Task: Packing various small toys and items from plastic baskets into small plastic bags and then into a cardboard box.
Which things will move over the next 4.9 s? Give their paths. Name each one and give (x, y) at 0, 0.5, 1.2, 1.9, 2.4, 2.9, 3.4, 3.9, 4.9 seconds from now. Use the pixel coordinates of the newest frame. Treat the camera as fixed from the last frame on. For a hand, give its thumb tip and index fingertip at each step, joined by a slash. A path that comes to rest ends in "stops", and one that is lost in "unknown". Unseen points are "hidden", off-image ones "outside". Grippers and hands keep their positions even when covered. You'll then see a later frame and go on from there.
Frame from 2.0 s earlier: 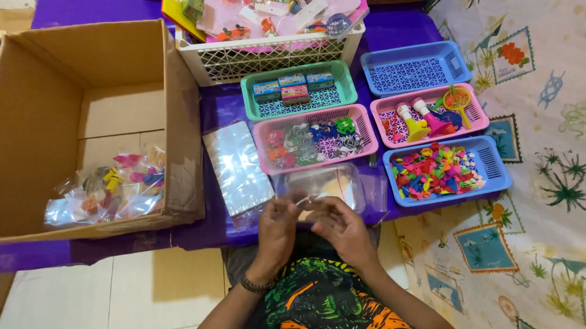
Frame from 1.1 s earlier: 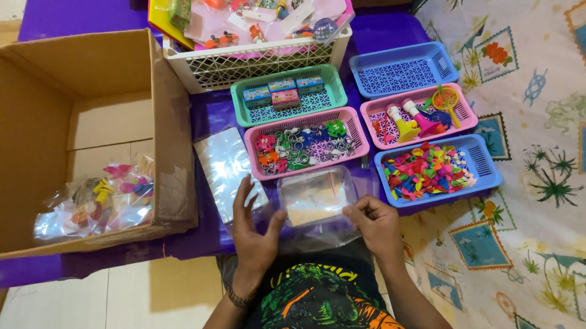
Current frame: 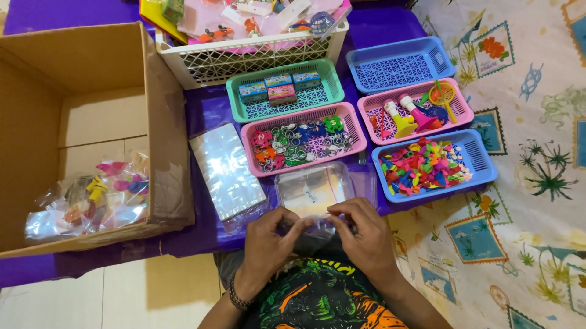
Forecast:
clear plastic bag: (316, 230) (311, 237) (302, 243) (292, 232) (297, 232) (306, 229) (319, 221) (317, 216) (303, 200)
left hand: (310, 221)/(299, 226) (307, 218)/(303, 215) (310, 220)/(312, 225) (297, 201)/(303, 203) (305, 202)/(317, 196) (310, 213)/(313, 185) (320, 230)/(321, 184) (316, 229)/(320, 190) (237, 184)/(280, 164)
right hand: (328, 217)/(330, 211) (324, 227)/(326, 224) (321, 255)/(316, 246) (332, 235)/(322, 207) (329, 256)/(310, 228) (328, 214)/(321, 213) (338, 215)/(329, 204) (328, 222)/(328, 212) (342, 224)/(325, 207)

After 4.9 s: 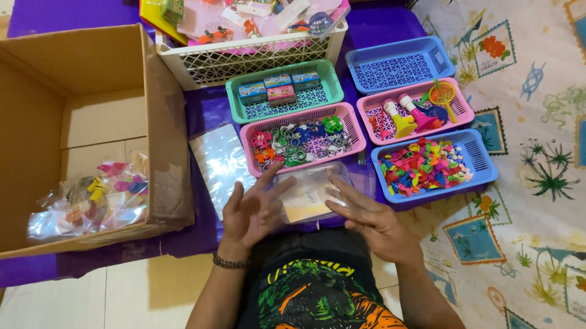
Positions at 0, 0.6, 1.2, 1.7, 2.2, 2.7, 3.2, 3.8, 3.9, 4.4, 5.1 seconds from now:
clear plastic bag: (302, 199) (289, 197) (288, 192) (292, 188) (293, 193) (284, 202) (286, 203) (287, 186) (289, 186) (290, 191) (290, 194)
left hand: (236, 183)/(280, 164) (275, 192)/(265, 156) (270, 187)/(274, 156) (270, 183)/(268, 153) (292, 217)/(262, 160) (209, 192)/(217, 153) (249, 184)/(248, 201) (281, 185)/(285, 167) (281, 185)/(283, 166) (266, 182)/(285, 168) (249, 178)/(258, 160)
right hand: (340, 223)/(323, 206) (310, 237)/(301, 207) (319, 258)/(310, 200) (320, 264)/(309, 208) (346, 259)/(323, 191) (352, 264)/(325, 196) (361, 262)/(334, 195) (337, 250)/(315, 192) (335, 246)/(316, 198) (333, 248)/(316, 189) (400, 142)/(403, 133)

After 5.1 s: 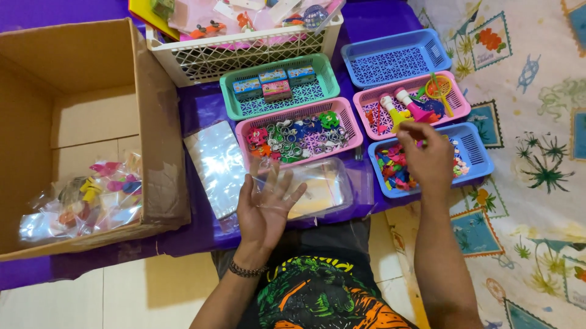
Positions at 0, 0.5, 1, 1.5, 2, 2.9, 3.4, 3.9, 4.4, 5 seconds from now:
clear plastic bag: (288, 190) (289, 192) (292, 191) (293, 192) (300, 192) (304, 187) (304, 186) (304, 188) (297, 191) (303, 192)
yellow-green toy horn: (396, 113) (396, 99) (381, 201) (352, 203) (334, 202) (322, 188) (318, 191) (301, 187) (288, 189) (296, 189)
left hand: (246, 174)/(255, 156) (247, 177)/(255, 159) (253, 180)/(255, 157) (270, 185)/(266, 163) (279, 192)/(264, 162) (304, 195)/(276, 161) (307, 202)/(279, 161) (304, 194)/(281, 162) (315, 204)/(285, 162) (255, 192)/(289, 176)
right hand: (398, 136)/(402, 126) (396, 105)/(399, 87) (388, 198)/(411, 176) (360, 216)/(374, 197) (360, 207)/(371, 192) (347, 201)/(357, 197) (347, 201)/(352, 198) (340, 206)/(336, 194) (327, 227)/(322, 196) (348, 191)/(345, 193)

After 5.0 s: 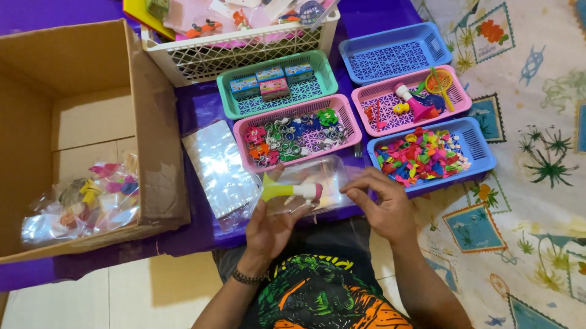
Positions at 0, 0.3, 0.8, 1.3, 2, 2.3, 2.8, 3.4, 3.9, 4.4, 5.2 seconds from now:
clear plastic bag: (300, 192) (303, 202) (311, 185) (320, 184) (314, 191) (319, 195) (314, 198) (312, 199) (317, 191) (293, 218) (316, 221)
yellow-green toy horn: (289, 191) (299, 206) (308, 193) (314, 202) (311, 203) (317, 205) (314, 211) (311, 214) (317, 199) (293, 226) (316, 229)
left hand: (252, 193)/(286, 177) (235, 204)/(291, 165) (281, 197)/(302, 172) (310, 199)/(308, 172) (309, 189)/(295, 174) (304, 184)/(301, 186) (301, 184)/(300, 183) (295, 184)/(296, 180) (292, 181)/(296, 175) (272, 170)/(283, 176) (308, 187)/(334, 191)
right hand: (345, 191)/(343, 192) (345, 193)/(339, 198) (394, 158)/(411, 128) (334, 175)/(334, 171) (327, 180)/(334, 172) (335, 178)/(340, 172) (337, 184)/(337, 171) (335, 179)/(330, 170) (339, 177)/(334, 176) (335, 182)/(324, 169) (317, 173)/(317, 170)

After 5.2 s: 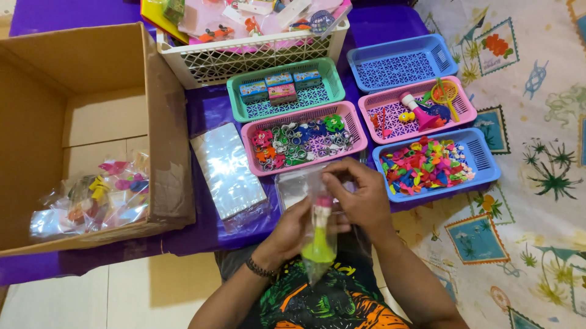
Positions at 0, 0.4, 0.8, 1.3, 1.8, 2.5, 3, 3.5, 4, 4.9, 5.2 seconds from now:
clear plastic bag: (320, 224) (327, 201) (319, 202) (330, 209) (330, 210) (277, 204) (202, 206) (62, 196) outside (50, 194) (93, 196)
yellow-green toy horn: (320, 232) (327, 218) (319, 214) (335, 218) (336, 219) (285, 212) (208, 207) (55, 194) outside (30, 192) (92, 193)
left hand: (314, 190)/(339, 195) (302, 185)/(312, 178) (300, 184)/(307, 175) (302, 188)/(308, 178) (292, 189)/(311, 193) (282, 205)/(265, 176) (207, 208)/(185, 176) (83, 188)/(38, 169) outside (31, 199)/outside (209, 210)/(211, 203)
right hand: (323, 176)/(323, 173) (329, 180)/(337, 146) (327, 199)/(332, 181) (345, 182)/(345, 181) (348, 187)/(351, 195) (284, 196)/(280, 175) (213, 195)/(213, 192) (68, 179)/(58, 179) outside (90, 182)/(60, 178) (265, 206)/(256, 207)

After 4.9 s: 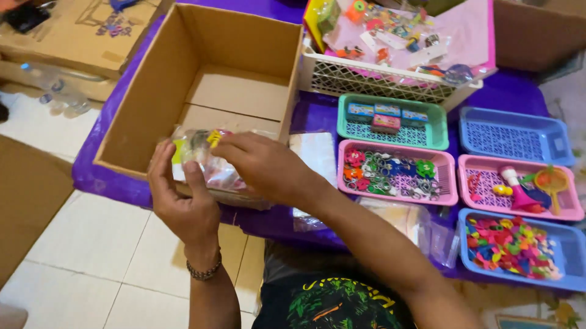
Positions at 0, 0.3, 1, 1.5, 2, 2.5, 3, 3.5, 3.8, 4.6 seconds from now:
clear plastic bag: (197, 160) (228, 175) stops
yellow-green toy horn: (186, 154) (229, 173) stops
small clear plastic bag: hidden (421, 225) (421, 225) (441, 241) (455, 254) (411, 285) (410, 301) (406, 295) (405, 293) (404, 285)
left hand: (189, 161)/(169, 146) (319, 228)/(323, 222) (386, 231)/(381, 229) (396, 235)/(398, 228) (393, 239)/(397, 232) (460, 318)/(453, 268) (450, 293)/(442, 293) (439, 283)/(433, 274) (442, 290)/(434, 280) (437, 279)/(432, 272)
right hand: (228, 162)/(212, 151) (360, 241)/(353, 240) (441, 249)/(440, 242) (465, 252)/(482, 233) (494, 258)/(509, 248) (458, 283)/(464, 271) (457, 281)/(455, 279) (447, 274)/(445, 269) (453, 276)/(453, 270) (437, 278)/(448, 264)

